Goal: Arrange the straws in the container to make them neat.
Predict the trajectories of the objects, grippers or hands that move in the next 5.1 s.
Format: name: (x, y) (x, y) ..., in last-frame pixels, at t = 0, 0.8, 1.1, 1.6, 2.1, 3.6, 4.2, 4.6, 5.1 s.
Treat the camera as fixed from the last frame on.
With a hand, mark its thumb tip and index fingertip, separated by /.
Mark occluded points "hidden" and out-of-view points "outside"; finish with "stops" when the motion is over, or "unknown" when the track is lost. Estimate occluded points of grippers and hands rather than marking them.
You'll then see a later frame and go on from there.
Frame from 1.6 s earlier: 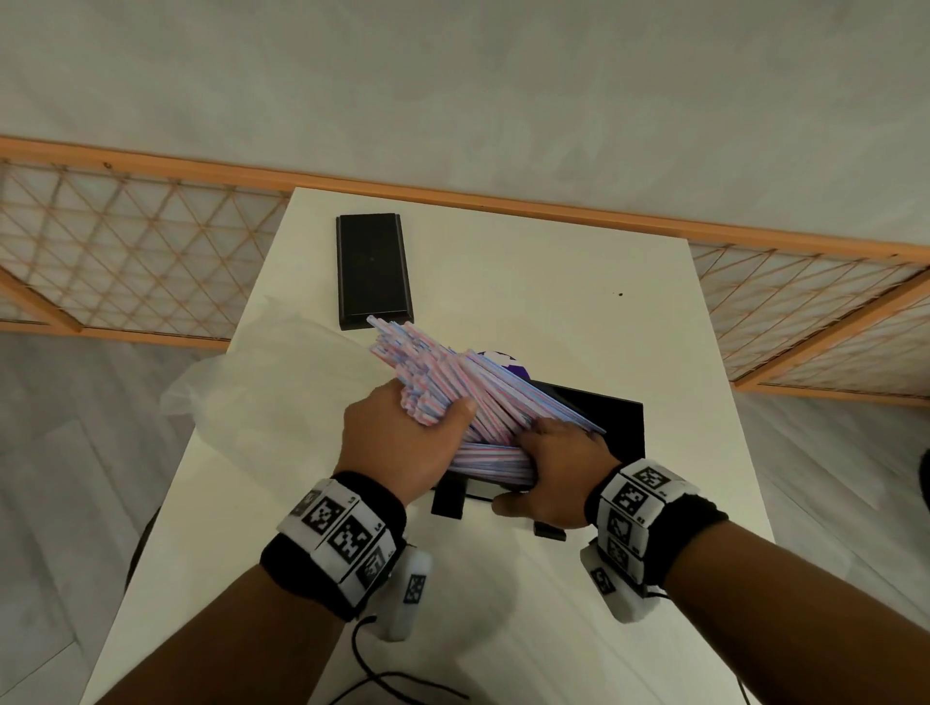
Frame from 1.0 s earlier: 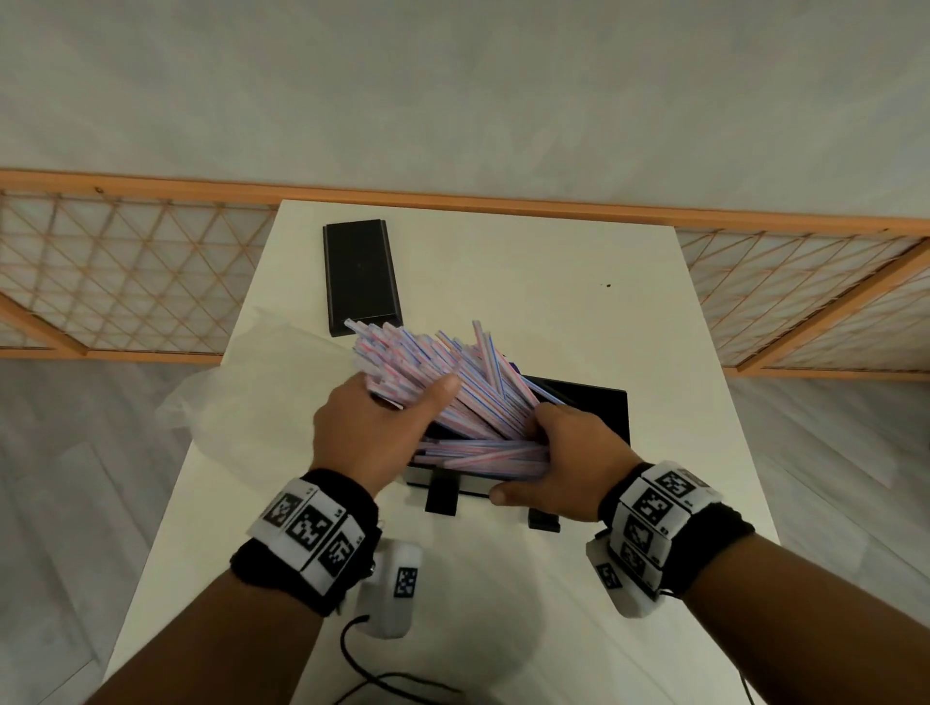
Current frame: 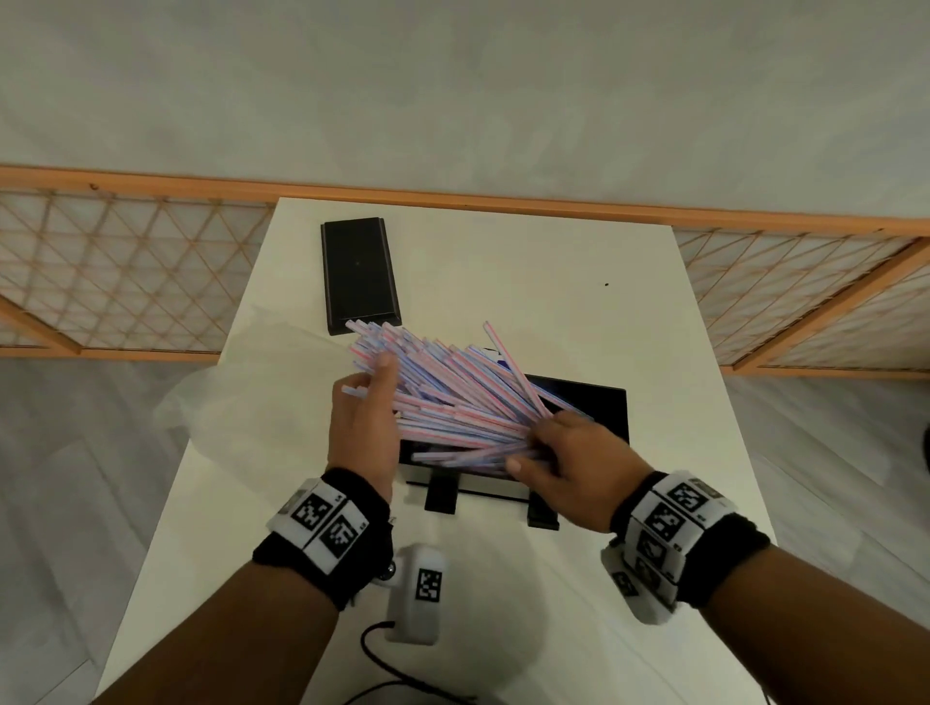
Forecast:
left hand: (391, 341)/(405, 369) (408, 348)/(424, 361) (437, 355)/(441, 366) (359, 352)/(407, 363) (360, 368)/(392, 375) (427, 398)/(413, 390) (426, 376)/(411, 401) (449, 368)/(435, 403) (443, 371)/(419, 403)
right hand: (512, 463)/(536, 461) (441, 483)/(464, 416) (451, 473)/(494, 426) (489, 460)/(494, 448) (481, 454)/(504, 444) (480, 487)/(497, 430) (486, 455)/(500, 422) (451, 464)/(479, 415) (484, 444)/(488, 449)

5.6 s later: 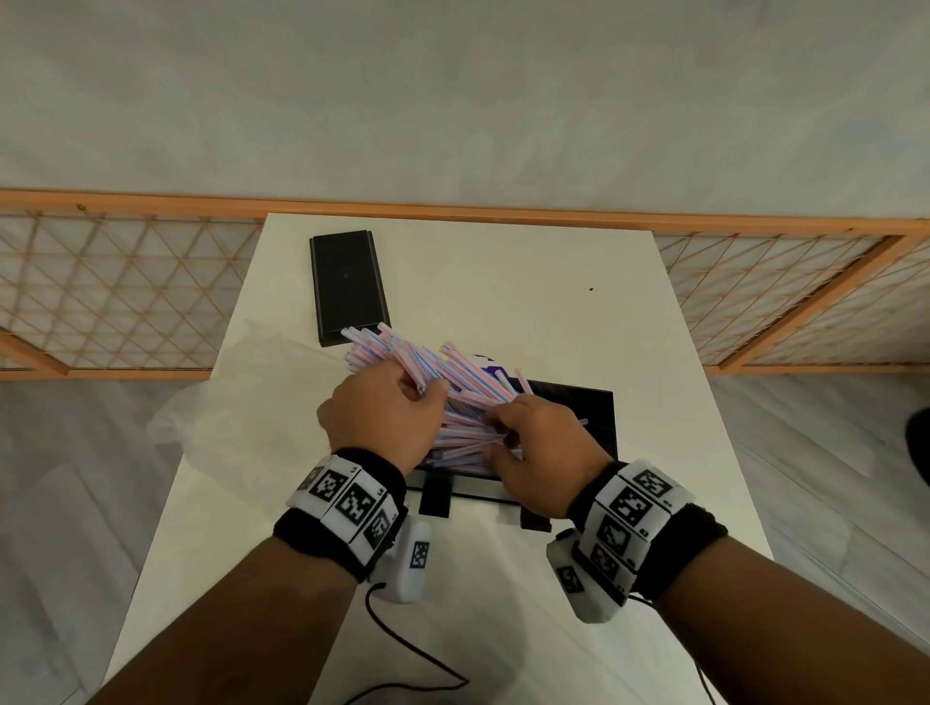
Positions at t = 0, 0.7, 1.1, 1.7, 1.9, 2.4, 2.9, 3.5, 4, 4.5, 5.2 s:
bundle of pink and blue straws: (459, 401) (463, 409) (478, 432) (463, 413) (459, 404) (446, 405) (449, 403) (463, 408) (460, 413) (461, 408) (455, 399)
left hand: (445, 371)/(422, 403) (477, 357)/(446, 401) (508, 303)/(483, 304) (500, 343)/(513, 353) (419, 324)/(429, 333) (386, 363)/(402, 371) (407, 352)/(408, 383) (451, 364)/(418, 357) (447, 368)/(424, 366) (424, 364)/(401, 351) (411, 324)/(407, 332)
right hand: (486, 447)/(485, 431) (449, 421)/(453, 385) (475, 350)/(474, 392) (480, 427)/(501, 454) (450, 443)/(480, 440) (464, 461)/(481, 430) (448, 443)/(475, 424) (493, 432)/(504, 389) (507, 402)/(503, 367) (483, 461)/(516, 417) (477, 428)/(477, 393)

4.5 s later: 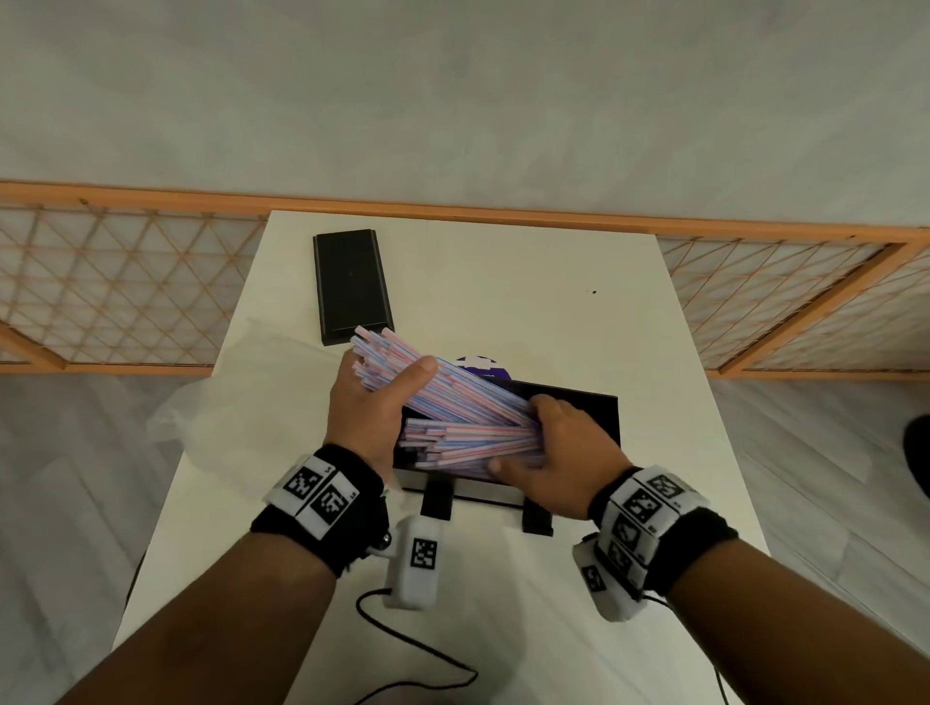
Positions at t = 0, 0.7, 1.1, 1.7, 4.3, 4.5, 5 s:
bundle of pink and blue straws: (465, 410) (460, 401) (461, 415) (466, 412) (481, 438) (484, 438) (495, 439)
left hand: (429, 366)/(406, 352) (417, 325)/(412, 333) (387, 327)/(380, 338) (421, 338)/(417, 341) unknown
right hand: (487, 464)/(520, 419) (481, 431)/(481, 395) (495, 447)/(528, 397) (469, 446)/(480, 403) (498, 501)/(500, 431) (499, 498)/(501, 428) (488, 485)/(517, 384)

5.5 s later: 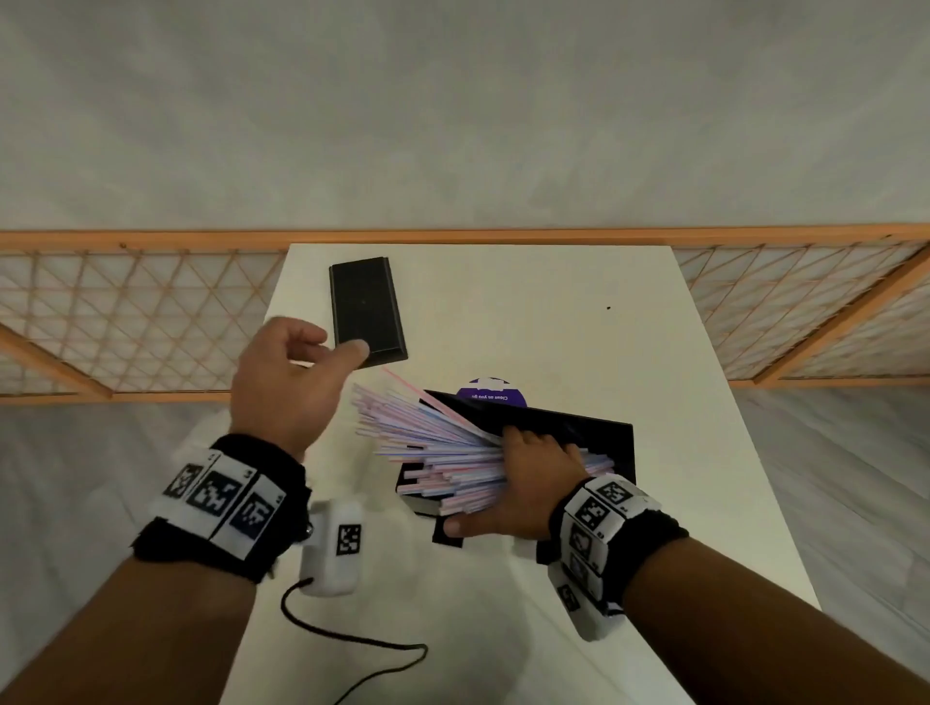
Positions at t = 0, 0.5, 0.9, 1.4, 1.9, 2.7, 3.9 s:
bundle of pink and blue straws: (465, 452) (465, 457) (467, 451) (477, 461) (474, 446) (504, 447) (502, 467)
black rectangular straw container: (519, 467) (518, 459) (519, 460) (520, 460) (514, 463) (524, 469) (535, 492)
left hand: (362, 335)/(331, 336) (419, 390)/(418, 404) (403, 364)/(420, 403) (421, 391)/(423, 405) (381, 359)/(383, 369) (420, 402)/(394, 401) (425, 412)/(417, 430)
right hand: (446, 530)/(497, 445) (443, 530)/(477, 440) (431, 503)/(460, 418) (443, 507)/(476, 428) (449, 504)/(489, 418) (490, 534)/(506, 507) (510, 573)/(515, 537)

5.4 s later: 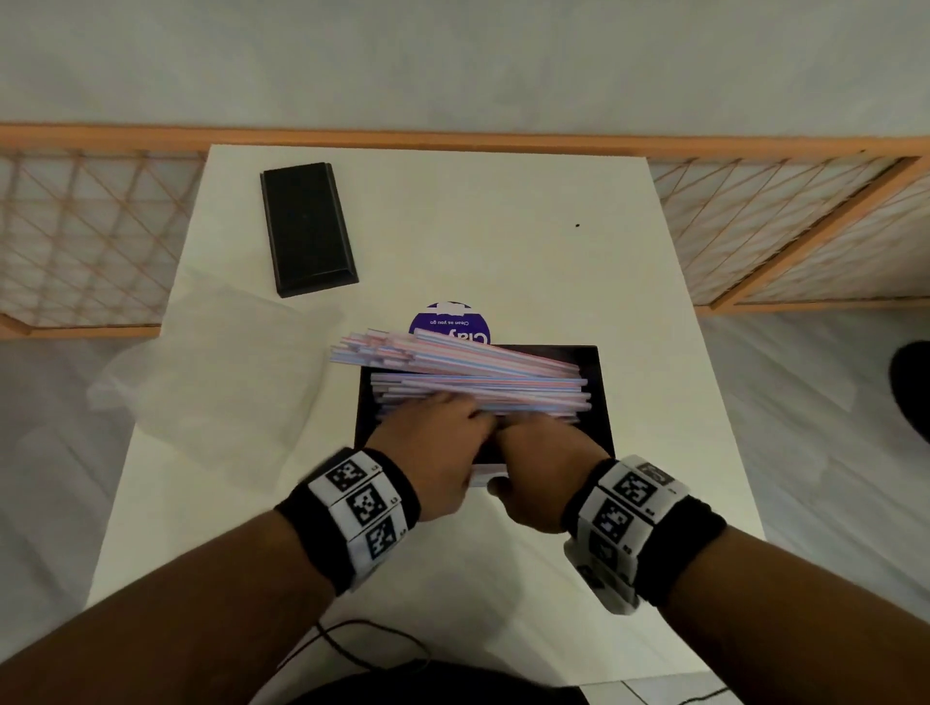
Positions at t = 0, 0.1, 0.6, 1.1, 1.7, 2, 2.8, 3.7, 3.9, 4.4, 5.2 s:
bundle of pink and blue straws: (474, 381) (473, 380) (478, 388) (472, 381) (475, 389) (476, 391) (478, 392) (476, 395) (476, 392) (472, 394) (459, 403)
left hand: (473, 470)/(495, 429) (478, 474)/(502, 425) (439, 466)/(422, 476) (462, 502)/(464, 457) (458, 471)/(454, 456) (469, 487)/(457, 453) (465, 486)/(446, 468) (462, 491)/(459, 430) (461, 479)/(464, 416) (479, 469)/(464, 414) (433, 349)/(423, 356)
right hand: (485, 488)/(482, 463) (482, 483)/(480, 457) (503, 479)/(525, 457) (490, 481)/(506, 455) (495, 483)/(503, 461) (503, 486)/(509, 465) (495, 493)/(507, 470) (469, 480)/(497, 409) (475, 485)/(477, 425) (475, 478)/(482, 410) (464, 435)/(486, 409)

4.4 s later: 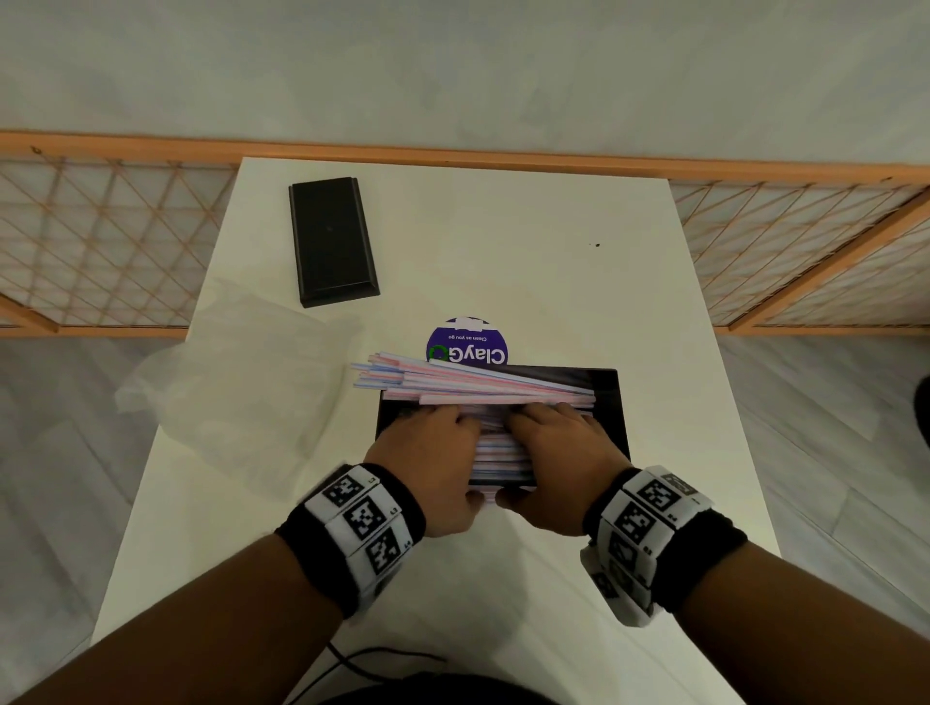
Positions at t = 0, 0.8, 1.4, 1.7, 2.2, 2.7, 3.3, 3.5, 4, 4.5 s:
bundle of pink and blue straws: (491, 413) (479, 423) (478, 435) (485, 430) (492, 432) (493, 441) (500, 453) (499, 452) (510, 427) (518, 433)
left hand: (496, 489)/(482, 432) (455, 368)/(445, 374) (449, 437)/(437, 458) (482, 489)/(481, 446) (485, 438)/(488, 431) (459, 430)/(450, 406) (497, 503)/(488, 414) (499, 500)/(490, 408) (486, 390)/(501, 353) (486, 400)/(499, 361)
right hand: (492, 497)/(500, 428) (483, 455)/(506, 429) (442, 516)/(467, 418) (450, 494)/(489, 415) (459, 515)/(489, 426) (455, 505)/(498, 419) (481, 506)/(502, 422) (480, 507)/(501, 426) (514, 478)/(545, 478) (517, 521)/(521, 522)

